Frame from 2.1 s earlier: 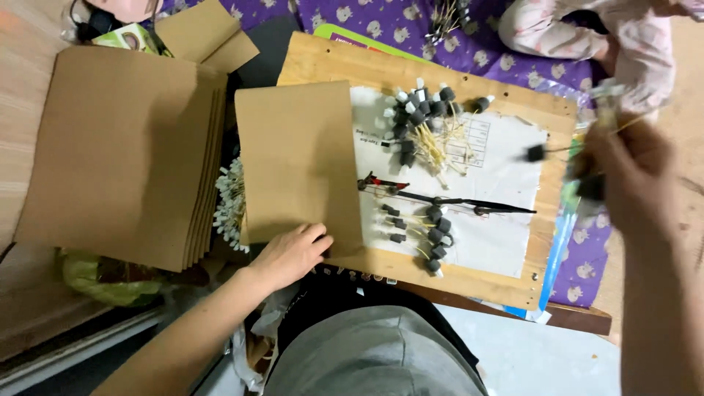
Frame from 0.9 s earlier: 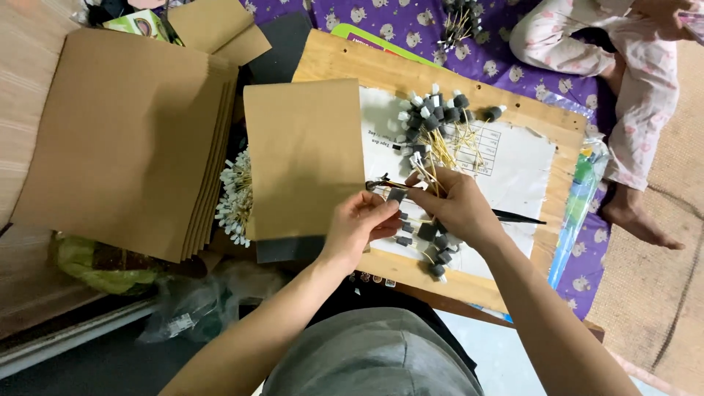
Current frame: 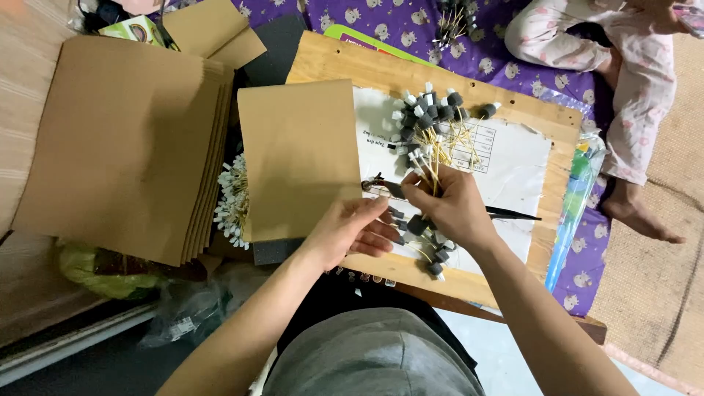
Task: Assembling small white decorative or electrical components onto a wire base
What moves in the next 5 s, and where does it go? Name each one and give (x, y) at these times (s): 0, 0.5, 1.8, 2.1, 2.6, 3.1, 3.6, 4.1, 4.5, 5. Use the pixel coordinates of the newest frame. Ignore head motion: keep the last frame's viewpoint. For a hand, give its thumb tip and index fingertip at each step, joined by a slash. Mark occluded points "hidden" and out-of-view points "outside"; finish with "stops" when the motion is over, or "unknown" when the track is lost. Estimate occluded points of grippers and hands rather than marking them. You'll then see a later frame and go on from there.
bunch of yellow wires with foam-wrapped connectors: (435, 196) (443, 204) (457, 235) (499, 222) (459, 216) (443, 211) (423, 196) (427, 201) (428, 202) (431, 198)
left hand: (390, 196)/(393, 218) (395, 195)/(406, 191) (399, 222)/(402, 208) (399, 209)/(395, 203) (400, 210)/(405, 207) (400, 181)/(400, 180) (365, 178)/(368, 179) (309, 253)/(312, 248) (305, 253)/(313, 246) (312, 262)/(321, 242)
right hand: (404, 193)/(408, 188) (410, 204)/(416, 204) (449, 204)/(426, 205) (490, 194)/(481, 175) (446, 199)/(428, 208) (416, 194)/(419, 206) (399, 194)/(408, 178) (399, 200)/(394, 187) (403, 200)/(399, 189) (407, 203)/(402, 190)

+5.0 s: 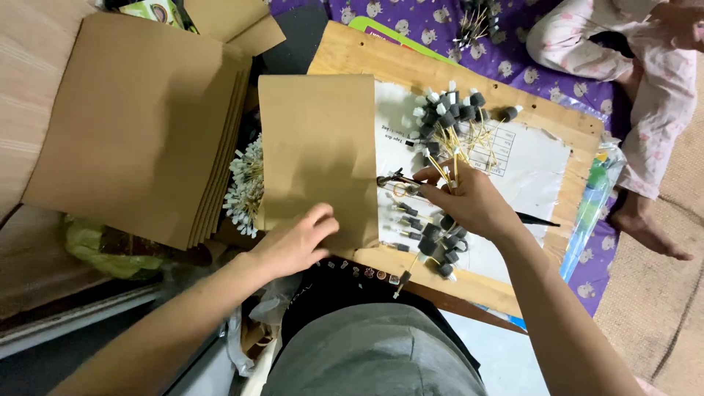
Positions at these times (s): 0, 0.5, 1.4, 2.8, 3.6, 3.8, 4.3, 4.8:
bunch of yellow wires with foam-wrapped connectors: (451, 194) (453, 191) (452, 195) (474, 210) (469, 214) (469, 215) (487, 207) (485, 207)
small dark foam piece: hidden (411, 190) (412, 186) (422, 191) (421, 200) (419, 207) hidden hidden
left hand: (324, 251)/(334, 232) (411, 199)/(401, 201) (418, 179)/(405, 192) (420, 206)/(418, 195) (416, 209)/(427, 172) (423, 214)/(427, 181) (426, 195)/(425, 185) (445, 207)/(444, 198)
right hand: (426, 197)/(421, 185) (424, 195)/(422, 182) (424, 194)/(421, 180) (441, 193)/(443, 190) (436, 206)/(435, 202) (430, 211)/(427, 206) (476, 180)/(479, 144) (460, 201)/(466, 189)

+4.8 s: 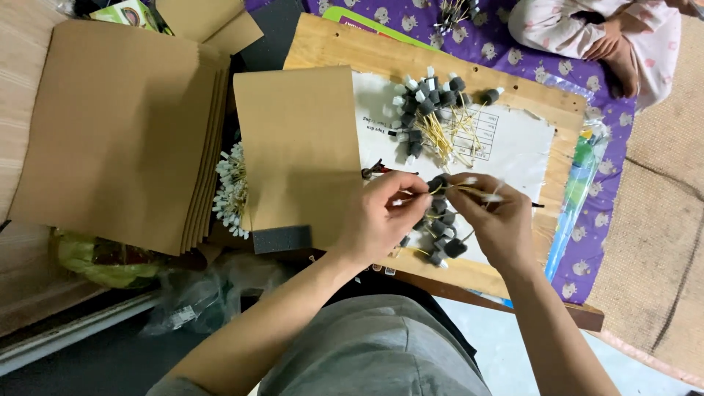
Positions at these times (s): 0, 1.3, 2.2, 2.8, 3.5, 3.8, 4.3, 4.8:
bunch of yellow wires with foam-wrapped connectors: (468, 196) (547, 200) (563, 216) (654, 225) (527, 258) (521, 260) (556, 254) (563, 262)
left hand: (427, 199)/(425, 190) (415, 195)/(417, 188) (470, 228)/(475, 201) (430, 220)/(416, 222) (451, 203)/(448, 209) (489, 277)/(492, 231) (408, 212)/(437, 200) (481, 299)/(495, 278)
right hand: (443, 191)/(448, 179) (559, 166)/(555, 167) (590, 178)/(586, 180) outside/(701, 194) (516, 237)/(526, 274) (496, 242)/(485, 241) (575, 233)/(540, 228) (589, 265)/(547, 253)

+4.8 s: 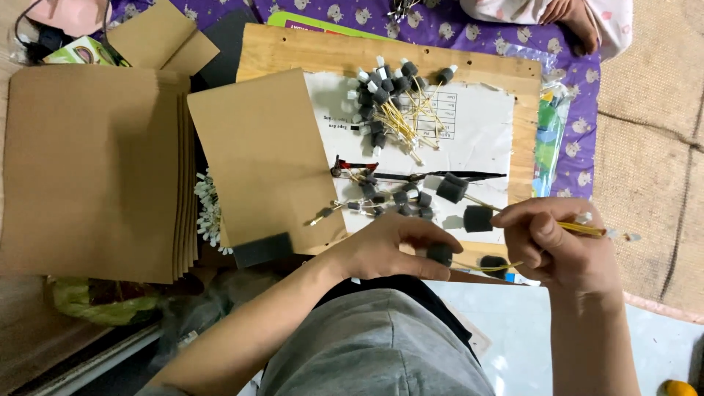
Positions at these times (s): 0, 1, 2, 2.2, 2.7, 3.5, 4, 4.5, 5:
bunch of yellow wires with foam-wrapped connectors: (515, 225) (494, 230) (399, 181) (384, 187) (387, 180) (388, 186) (391, 177) (406, 187) (416, 192)
left hand: (445, 275)/(459, 252) (416, 229)/(402, 190) (280, 254)/(291, 238) (281, 256)/(290, 240) (294, 267)/(279, 251) (354, 180)/(347, 182) (349, 164)/(349, 186) (353, 188)/(363, 165) (323, 166)/(342, 136)
right hand: (537, 224)/(500, 220) (481, 198)/(454, 201) (364, 168)/(359, 158) (369, 180)/(359, 169) (385, 184)/(365, 161) (377, 178)/(362, 165) (373, 165)/(366, 156) (372, 180)/(373, 177) (378, 190)/(376, 181)

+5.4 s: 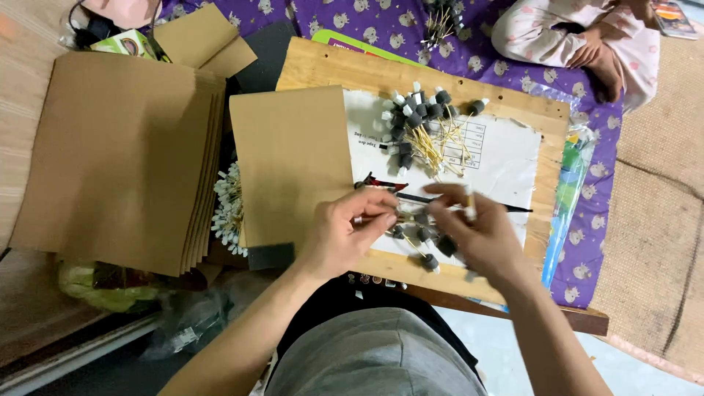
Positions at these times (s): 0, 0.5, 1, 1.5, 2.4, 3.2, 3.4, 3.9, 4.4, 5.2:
bunch of yellow wires with foam-wrapped connectors: (460, 218) (434, 222) (436, 212) (417, 202) (416, 196) (417, 197) (417, 196) (425, 194) (427, 193) (423, 188)
brown backing sheet with black foam strip: (292, 173) (292, 173) (292, 173) (292, 173) (284, 179) (289, 146) stops
small dark foam piece: hidden hidden hidden hidden hidden hidden hidden (373, 210) (384, 191) (387, 186)
left hand: (390, 218)/(397, 201) (429, 210)/(430, 208) (381, 203)/(384, 202) (372, 180)/(379, 177) (277, 264)/(286, 245) (279, 230)/(291, 217) (279, 231)/(286, 218) (374, 225)/(364, 219) (386, 197)/(377, 203) (386, 197)/(389, 214)
right hand: (430, 209)/(426, 192) (418, 224)/(421, 239) (445, 163)/(425, 174) (402, 202)/(397, 200) (401, 195)/(400, 185) (405, 198)/(403, 185) (404, 202)/(402, 188) (402, 198)/(401, 188) (405, 196)/(400, 189) (402, 185)/(403, 181)

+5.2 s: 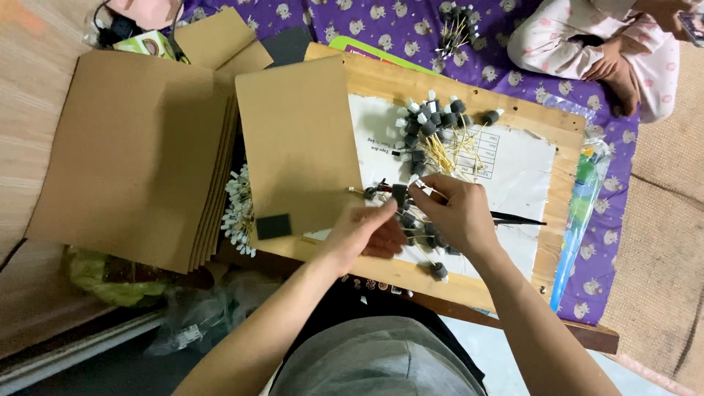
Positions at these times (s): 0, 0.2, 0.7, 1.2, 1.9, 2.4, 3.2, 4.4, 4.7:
bunch of yellow wires with foam-wrapped connectors: (436, 198) (441, 203) (458, 209) (443, 212) hidden hidden hidden hidden hidden
small dark foam piece: (399, 194) (398, 182) (406, 202) (405, 212) hidden hidden hidden hidden hidden
small dark foam piece: hidden hidden hidden hidden hidden hidden hidden (318, 236) (402, 209)
left hand: (399, 205)/(401, 222) (370, 167)/(406, 194) (412, 214)/(410, 172) (407, 218)/(400, 171) (409, 225)/(411, 210) (386, 185)/(389, 168) (292, 234)/(296, 212) (314, 256)/(309, 238) (403, 221)/(394, 219)
right hand: (415, 194)/(416, 189) (414, 195)/(415, 190) (422, 209)/(423, 208) (415, 218)/(416, 214) (464, 215)/(449, 204) (396, 187)/(392, 177) (404, 200)/(391, 190) (410, 207)/(405, 192) (407, 206)/(404, 192)

